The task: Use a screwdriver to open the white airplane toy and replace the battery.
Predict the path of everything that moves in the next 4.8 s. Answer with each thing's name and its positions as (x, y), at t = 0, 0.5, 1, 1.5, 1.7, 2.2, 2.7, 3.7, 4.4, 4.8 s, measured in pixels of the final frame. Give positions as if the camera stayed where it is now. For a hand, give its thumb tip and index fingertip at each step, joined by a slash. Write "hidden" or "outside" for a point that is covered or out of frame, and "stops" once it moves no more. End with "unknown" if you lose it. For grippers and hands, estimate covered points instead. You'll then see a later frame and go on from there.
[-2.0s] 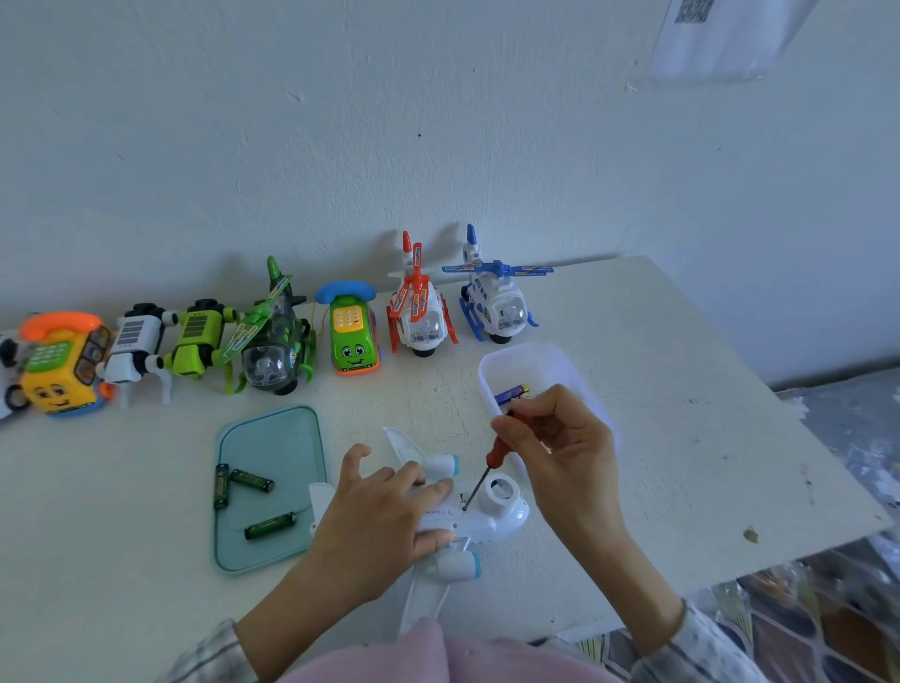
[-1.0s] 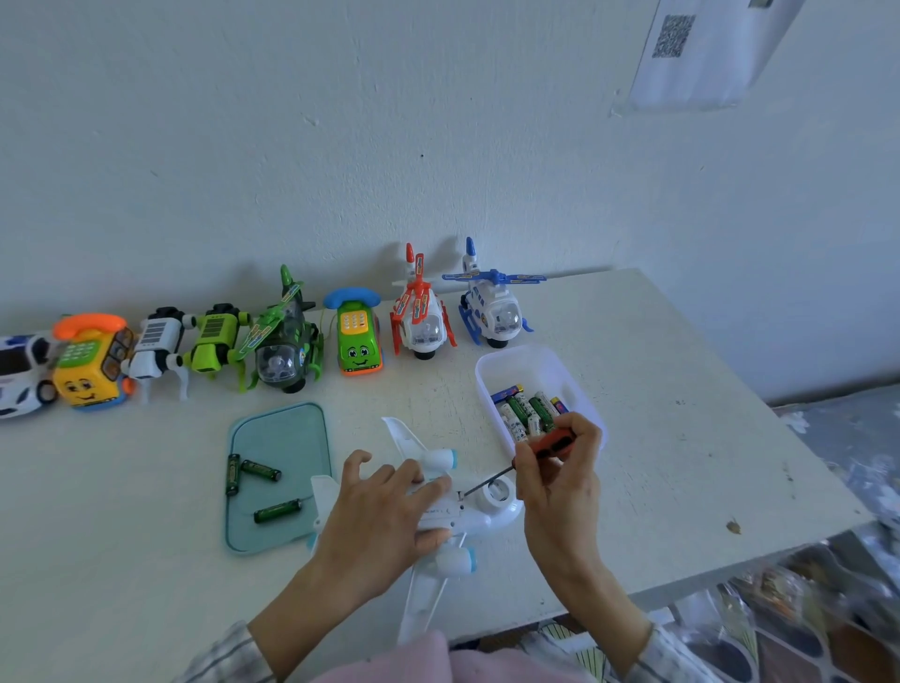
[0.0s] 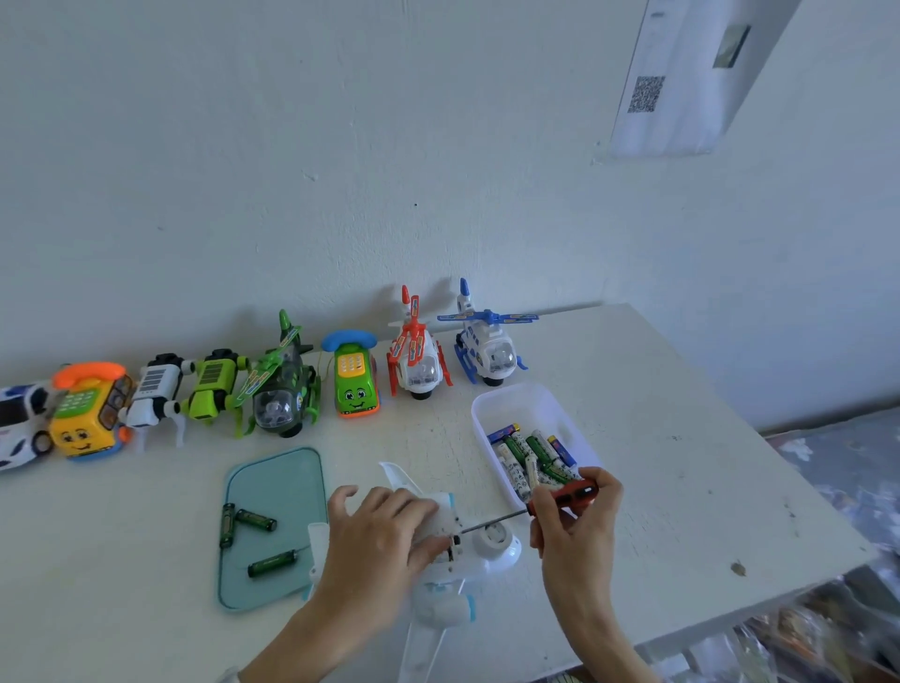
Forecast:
white toy airplane: (439, 553) (424, 558) (427, 552) (425, 558) (425, 559) (423, 559) (418, 564) (417, 563) (403, 569) (418, 560)
red-handled screwdriver: (539, 506) (526, 509) (515, 508) (498, 527) (491, 530) (539, 519) (495, 560) (405, 502) (338, 514) (404, 462)
white battery cover: (439, 525) (437, 458) (425, 456) stops
left hand: (451, 536)/(437, 522) (449, 452)/(435, 426) (440, 553)/(428, 508) (438, 575)/(428, 540) (433, 593)/(412, 541) (433, 591)/(409, 543) (429, 599)/(411, 548) (420, 586)/(383, 541) (423, 589)/(401, 504) (425, 588)/(391, 543)
right hand: (542, 487)/(567, 476) (524, 499)/(551, 478) (513, 495)/(539, 477) (486, 522)/(505, 496) (481, 523)/(498, 504) (544, 502)/(562, 503) (438, 541)/(456, 538) (383, 483)/(401, 475) (322, 516)/(328, 503) (358, 455)/(384, 445)

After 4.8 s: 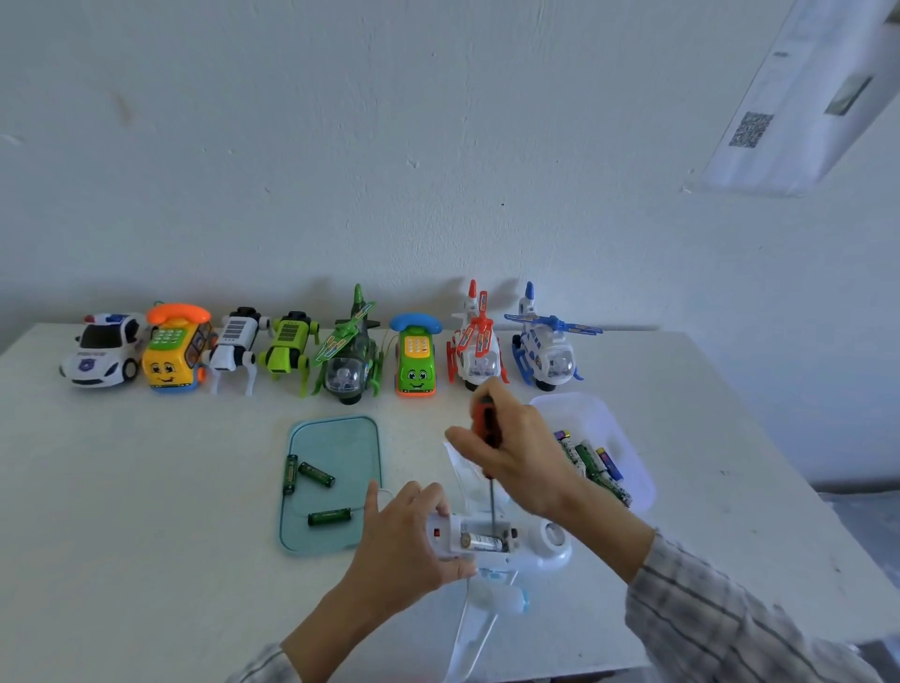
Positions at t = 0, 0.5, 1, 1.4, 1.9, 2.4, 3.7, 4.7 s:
white toy airplane: (478, 539) (472, 538) (479, 539) (478, 539) (479, 539) (480, 538) (478, 535) (471, 519)
red-handled screwdriver: (489, 444) (481, 520) (649, 506) (572, 470) (521, 494) (571, 519) (620, 459) (502, 442)
white AA battery: (481, 542) (551, 495) (607, 457) hidden hidden hidden hidden hidden
white AA battery: hidden hidden (483, 541) (483, 541) (483, 541) (483, 541) (603, 467) hidden
left hand: (483, 566)/(448, 519) (484, 565)/(448, 514) (487, 568)/(447, 520) (484, 565)/(447, 520) (485, 570)/(448, 518) (485, 573)/(446, 522) (485, 567)/(445, 520) (334, 518)/(327, 525)
right hand: (447, 430)/(473, 425) (464, 537)/(469, 519) (614, 465)/(628, 453) (553, 427)/(584, 453) (499, 467)/(524, 486) (584, 489)/(583, 515) (606, 455)/(622, 466) (493, 457)/(497, 432)

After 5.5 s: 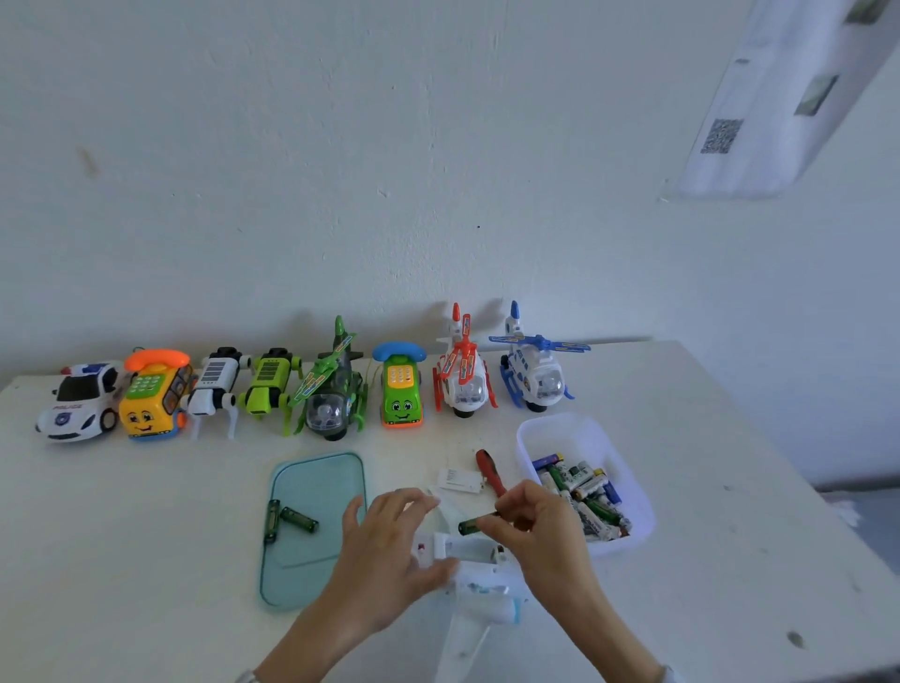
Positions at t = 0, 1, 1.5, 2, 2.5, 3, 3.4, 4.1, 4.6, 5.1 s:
white toy airplane: (471, 555) (465, 587) (462, 584) (292, 597) (208, 621) stops
green AA battery: (480, 524) (463, 583) (467, 579) (318, 599) stops
green AA battery: (298, 520) (298, 520) (298, 520) (299, 510) (300, 501) (160, 619) (163, 624) (171, 615) (156, 620) (161, 618)
left hand: (463, 565)/(443, 501) (467, 625)/(447, 570) (470, 637)/(445, 559) (240, 659)/(239, 581) outside/(136, 614) outside/(133, 609) outside/(130, 611) outside/(141, 608) outside/(145, 608) outside/(147, 605)
right hand: (477, 522)/(493, 515) (488, 587)/(489, 618) (479, 587)/(475, 610) (344, 476)/(338, 471) (311, 507)/(294, 487) (194, 615)/(171, 619) (205, 631)/(193, 649) (214, 613)/(206, 628) (194, 610)/(202, 627) (214, 626)/(190, 636)

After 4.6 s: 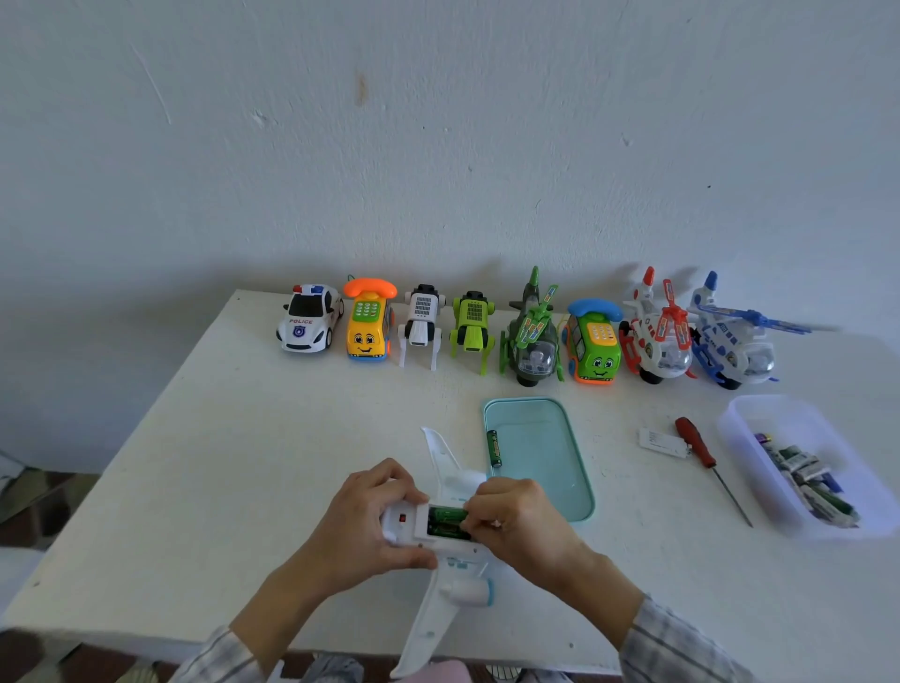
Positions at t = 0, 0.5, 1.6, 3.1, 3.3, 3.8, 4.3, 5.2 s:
white toy airplane: (447, 525) (447, 522) (459, 524) (453, 517) (477, 534) (676, 533) (751, 529) (750, 537)
white battery cover: (662, 442) (662, 442) (662, 442) (662, 442) (662, 442) (653, 444) (750, 471) (741, 532)
green AA battery: (450, 515) (446, 515) (469, 527) (469, 527) (469, 527) (469, 527) (469, 527) hidden
green AA battery: (494, 449) (494, 449) (496, 492) (451, 509) (613, 520) (613, 520) (613, 520) hidden
left hand: (444, 566)/(430, 504) (443, 563)/(430, 502) (450, 560)/(435, 500) (446, 557)/(434, 496) (459, 570)/(453, 504) (678, 578)/(639, 498) (760, 558)/(714, 497) (762, 565)/(712, 502)
right hand: (471, 513)/(485, 529) (478, 530)/(472, 535) (495, 474)/(510, 473) (453, 522)/(443, 509) (591, 445)/(585, 431) (691, 455)/(663, 442) (785, 495)/(749, 460) (769, 581)/(757, 542)

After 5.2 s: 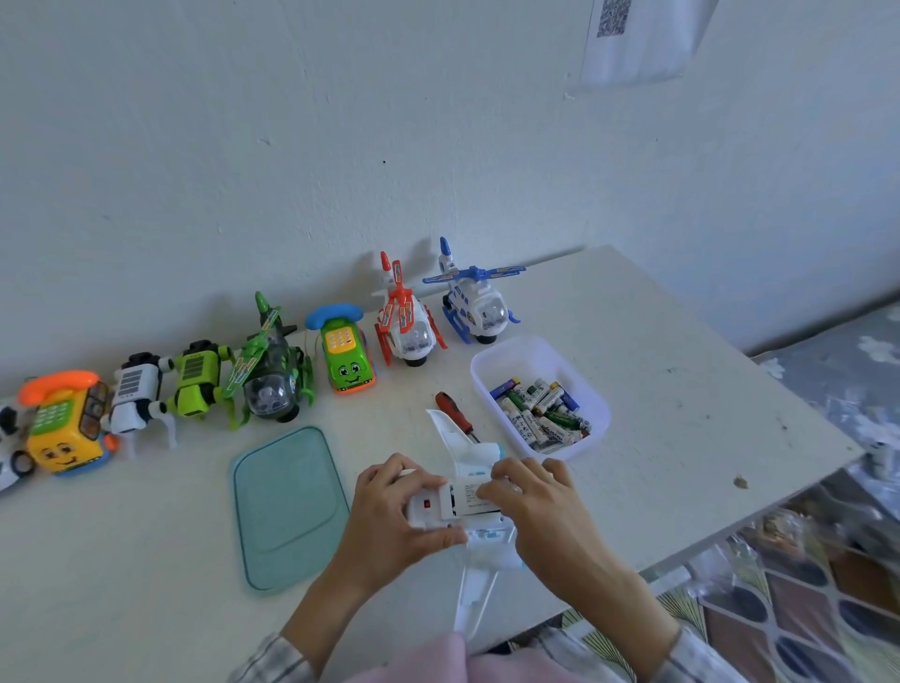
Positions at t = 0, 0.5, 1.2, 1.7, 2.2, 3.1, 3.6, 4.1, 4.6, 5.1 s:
red-handled screwdriver: (467, 428) (467, 428) (467, 428) (467, 428) (467, 428) (467, 428) (464, 425) (537, 389) (566, 484) (590, 422)
left hand: (472, 534)/(445, 480) (472, 533)/(446, 480) (473, 535)/(446, 483) (473, 538)/(446, 482) (474, 535)/(449, 479) (476, 515)/(456, 463) (468, 528)/(487, 491) (488, 521)/(491, 501) (491, 524)/(503, 496) (489, 535)/(508, 501)
right hand: (506, 533)/(479, 506) (505, 534)/(478, 503) (505, 536)/(481, 507) (501, 541)/(478, 507) (500, 535)/(475, 501) (481, 505)/(463, 482) (449, 395)/(441, 400) (526, 397)/(522, 393) (528, 480)/(533, 465) (559, 398)/(574, 422)

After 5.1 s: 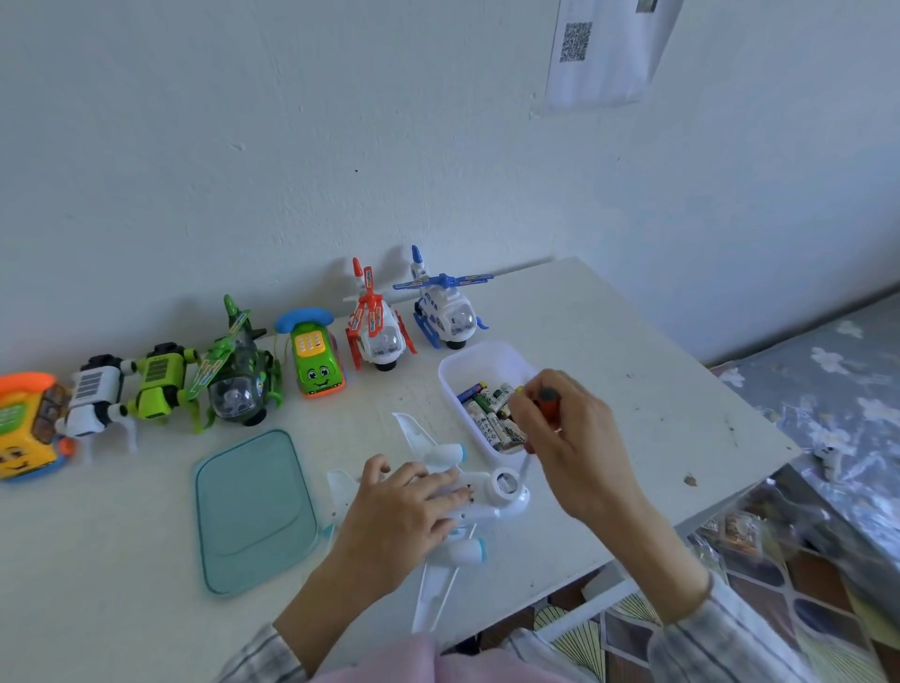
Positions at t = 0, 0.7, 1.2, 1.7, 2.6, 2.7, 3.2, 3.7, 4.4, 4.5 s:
red-handled screwdriver: (541, 420) (500, 457) (489, 452) (489, 460) (494, 460) (483, 458) (492, 460) (486, 469) (487, 453) (487, 457)
right hand: (513, 397)/(528, 420) (496, 410)/(516, 444) (462, 436)/(480, 428) (476, 461)/(485, 430) (473, 455)/(500, 432) (467, 459)/(483, 431) (490, 450)/(503, 427) (472, 469)/(488, 451) (483, 457)/(488, 420) (481, 457)/(490, 419)

